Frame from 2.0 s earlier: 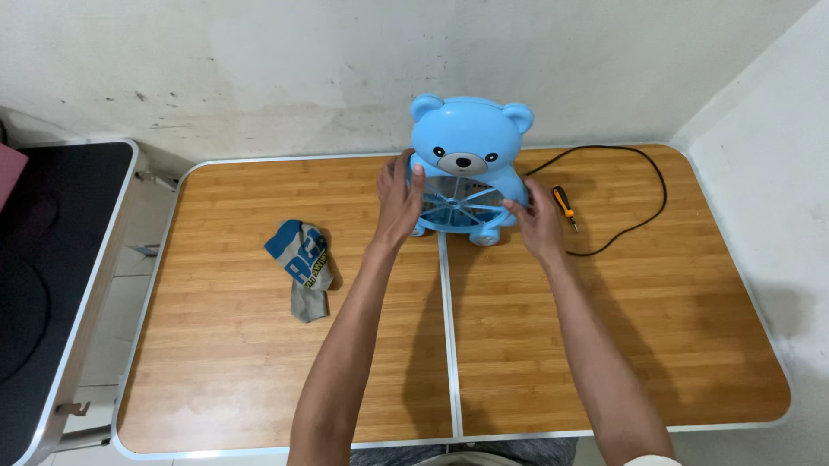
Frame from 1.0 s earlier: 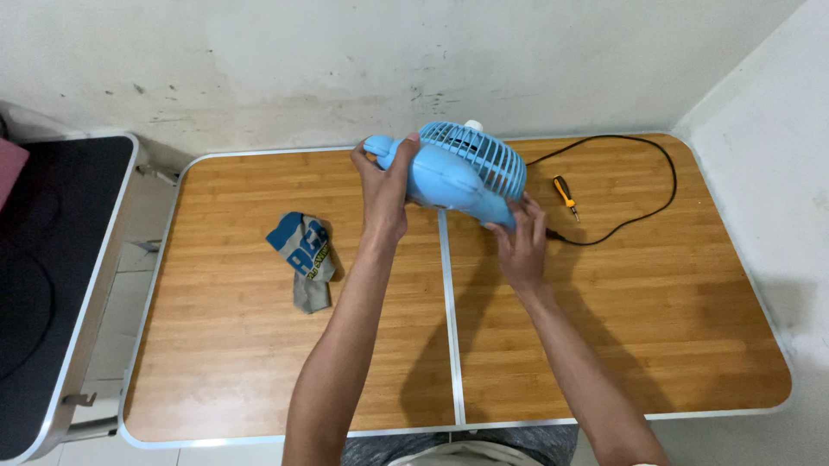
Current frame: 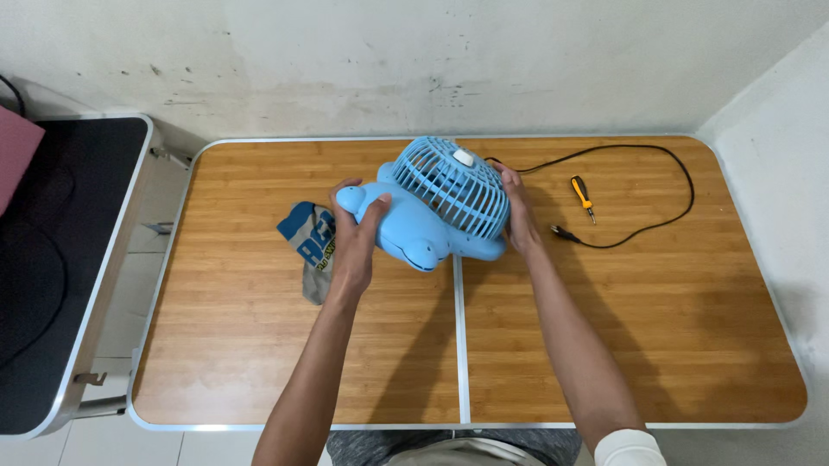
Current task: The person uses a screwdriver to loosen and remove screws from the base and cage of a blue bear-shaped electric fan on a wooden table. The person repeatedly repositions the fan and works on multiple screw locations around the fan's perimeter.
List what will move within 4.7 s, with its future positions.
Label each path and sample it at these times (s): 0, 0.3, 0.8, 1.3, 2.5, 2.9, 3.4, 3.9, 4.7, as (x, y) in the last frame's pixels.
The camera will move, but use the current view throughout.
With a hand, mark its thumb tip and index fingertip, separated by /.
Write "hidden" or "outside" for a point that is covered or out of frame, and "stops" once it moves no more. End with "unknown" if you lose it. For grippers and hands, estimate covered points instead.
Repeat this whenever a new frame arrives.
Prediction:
blue bear-shaped electric fan: (434, 205) (451, 205) (476, 215) (473, 229) (470, 234) (477, 231) (479, 233) (481, 236) (483, 241)
orange and black screwdriver: (583, 197) (583, 197) (583, 197) (583, 197) (583, 197) (583, 197) (583, 197) (590, 200) (599, 221)
left hand: (383, 198)/(357, 179) (391, 205)/(373, 181) (403, 220)/(388, 192) (396, 239)/(387, 230) (404, 254)/(381, 239) (410, 247)/(374, 237) (432, 257)/(392, 236) (435, 254)/(396, 228) (431, 255)/(387, 237)
right hand: (509, 172)/(494, 165) (522, 181)/(519, 164) (540, 198)/(548, 176) (520, 227)/(547, 200) (505, 244)/(538, 215) (507, 242)/(540, 218) (576, 212)/(590, 203) (585, 215)/(590, 206) (597, 241)/(604, 225)

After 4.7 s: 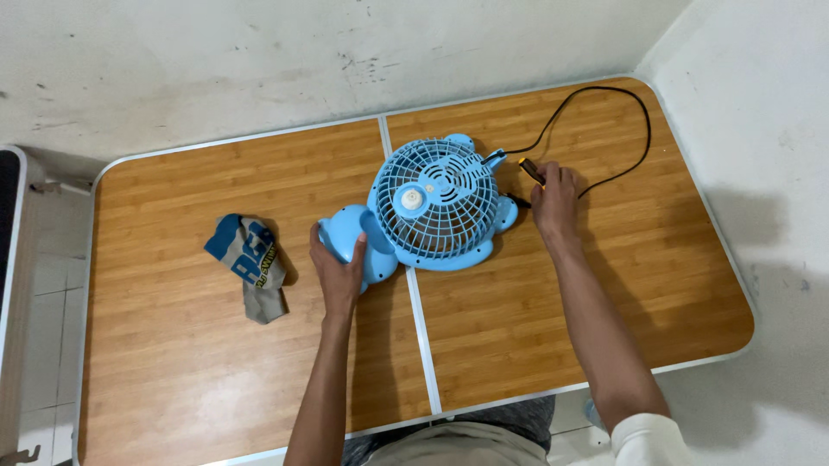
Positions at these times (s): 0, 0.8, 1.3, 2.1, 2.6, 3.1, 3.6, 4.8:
orange and black screwdriver: (534, 173) (416, 246) (402, 246) (366, 265) (354, 264) (349, 268) (345, 272) (341, 281)
left hand: (365, 237)/(313, 224) (362, 256)/(310, 242) (356, 272)/(319, 245) (354, 270)/(320, 238) (354, 267)/(323, 237) (354, 265)/(323, 235) (356, 268)/(323, 237) (362, 272)/(322, 239)
right hand: (537, 189)/(542, 171) (406, 252)/(410, 233) (394, 255)/(403, 222) (369, 274)/(369, 248) (359, 274)/(355, 250) (346, 279)/(344, 256) (336, 281)/(332, 263) (333, 290)/(327, 273)

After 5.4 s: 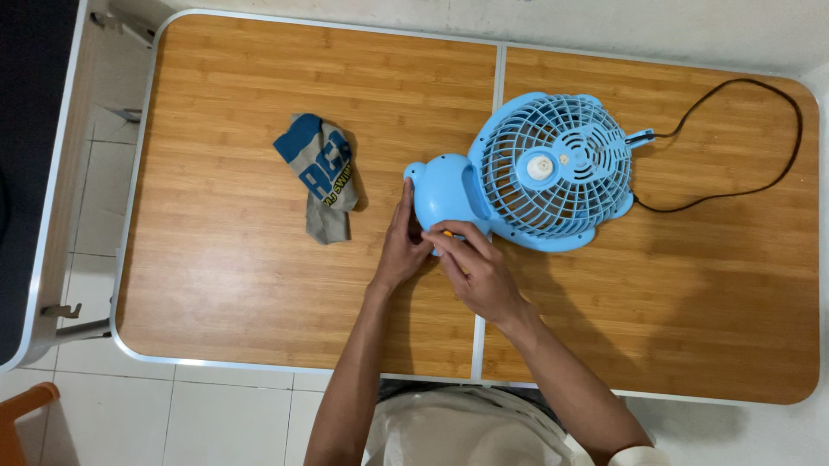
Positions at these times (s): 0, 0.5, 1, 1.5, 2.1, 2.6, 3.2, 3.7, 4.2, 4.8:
orange and black screwdriver: (446, 236) (437, 257) (438, 251) (439, 244) (444, 243) (481, 226) (479, 232) (483, 231) (477, 227) (476, 228)
left hand: (445, 233)/(406, 177) (446, 237)/(408, 178) (444, 236)/(407, 178) (443, 232)/(409, 179) (446, 227)/(410, 178) (447, 221)/(414, 177) (470, 220)/(417, 172) (471, 222)/(418, 170) (472, 221)/(419, 169) (471, 225)/(433, 177)
right hand: (440, 251)/(428, 238) (420, 268)/(423, 249) (434, 252)/(436, 246) (440, 247)/(434, 232) (441, 248)/(438, 235) (486, 230)/(487, 216) (478, 237)/(480, 227) (479, 240)/(479, 219) (474, 233)/(477, 212) (477, 232)/(476, 216)

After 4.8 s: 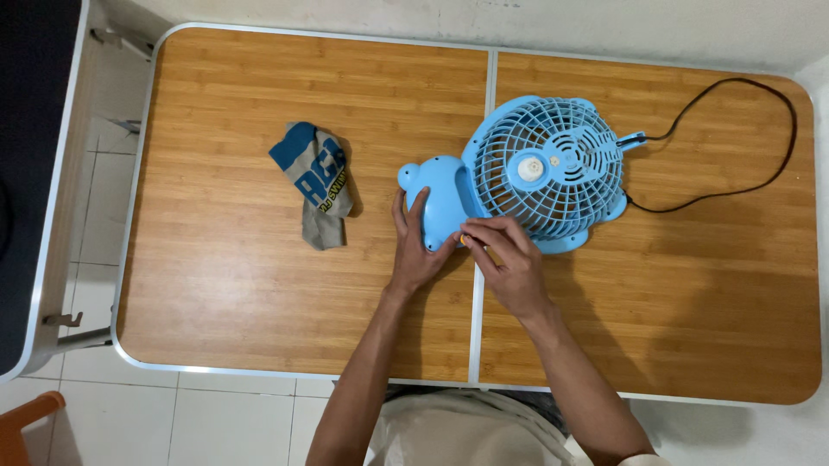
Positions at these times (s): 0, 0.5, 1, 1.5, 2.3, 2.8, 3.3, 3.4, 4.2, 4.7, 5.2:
right hand: (466, 241)/(464, 226) (463, 245)/(465, 234) (455, 254)/(458, 237) (459, 243)/(461, 235) (468, 244)/(461, 235) (463, 243)/(468, 229) (453, 247)/(458, 243) (456, 245)/(459, 237) (454, 244)/(456, 236) (461, 241)/(466, 227) (457, 244)/(459, 235)

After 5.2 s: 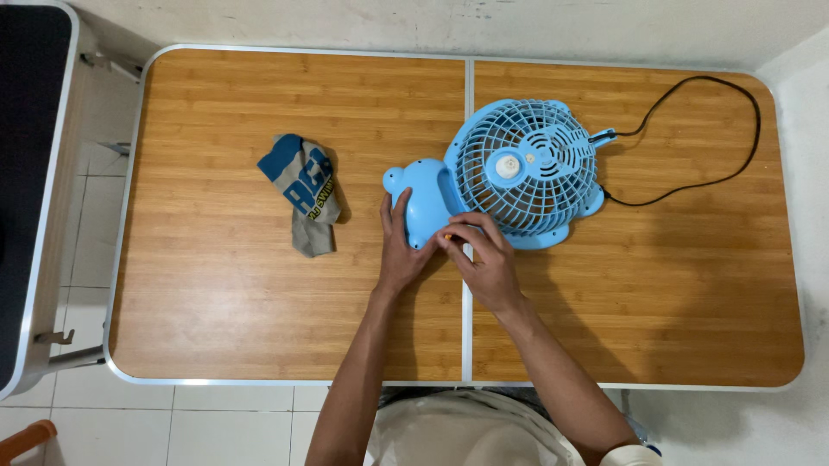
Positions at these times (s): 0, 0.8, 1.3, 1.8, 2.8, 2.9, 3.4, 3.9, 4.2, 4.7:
orange and black screwdriver: (448, 236) (450, 235) (456, 237) (451, 237) (456, 241) (455, 240) (453, 236) (467, 233) (486, 221) (523, 217)
left hand: (444, 235)/(408, 188) (445, 235)/(409, 188) (445, 233)/(409, 189) (445, 234)/(409, 189) (444, 233)/(408, 189) (444, 235)/(409, 190) (447, 234)/(408, 191) (447, 233)/(449, 205) (432, 230)/(446, 204) (431, 223)/(447, 204)
right hand: (442, 242)/(444, 232) (445, 240)/(447, 234) (445, 243)/(451, 231) (445, 245)/(446, 235) (446, 250)/(453, 231) (444, 246)/(451, 229) (443, 244)/(445, 229) (461, 244)/(464, 220) (484, 230)/(487, 206) (522, 227)/(533, 205)

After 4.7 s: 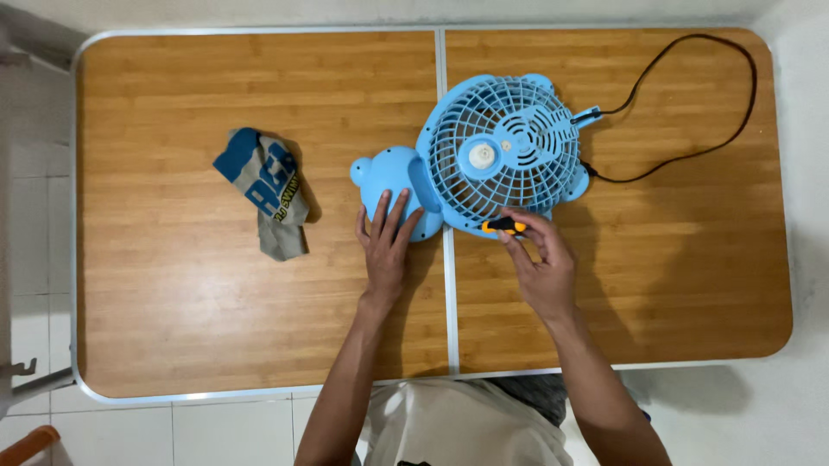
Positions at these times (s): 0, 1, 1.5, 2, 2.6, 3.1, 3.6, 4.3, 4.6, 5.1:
orange and black screwdriver: (501, 227) (488, 223) (489, 227) (487, 229) (486, 227) (490, 228) (491, 227) (486, 229) stops
left hand: (405, 227)/(420, 208) (452, 234)/(457, 215) (460, 232)/(458, 219) (462, 233)/(458, 222) (463, 227)/(458, 222) (464, 225)/(458, 222) (462, 231)/(450, 210) (446, 243)/(436, 189) stops
right hand: (501, 237)/(512, 214) (483, 235)/(495, 213) (480, 240)/(500, 222) (477, 239)/(490, 220) (476, 235)/(486, 217) (477, 238)/(493, 223) (478, 239)/(497, 226) (479, 238)/(483, 216) (480, 242)/(477, 225) (481, 238)/(483, 221)

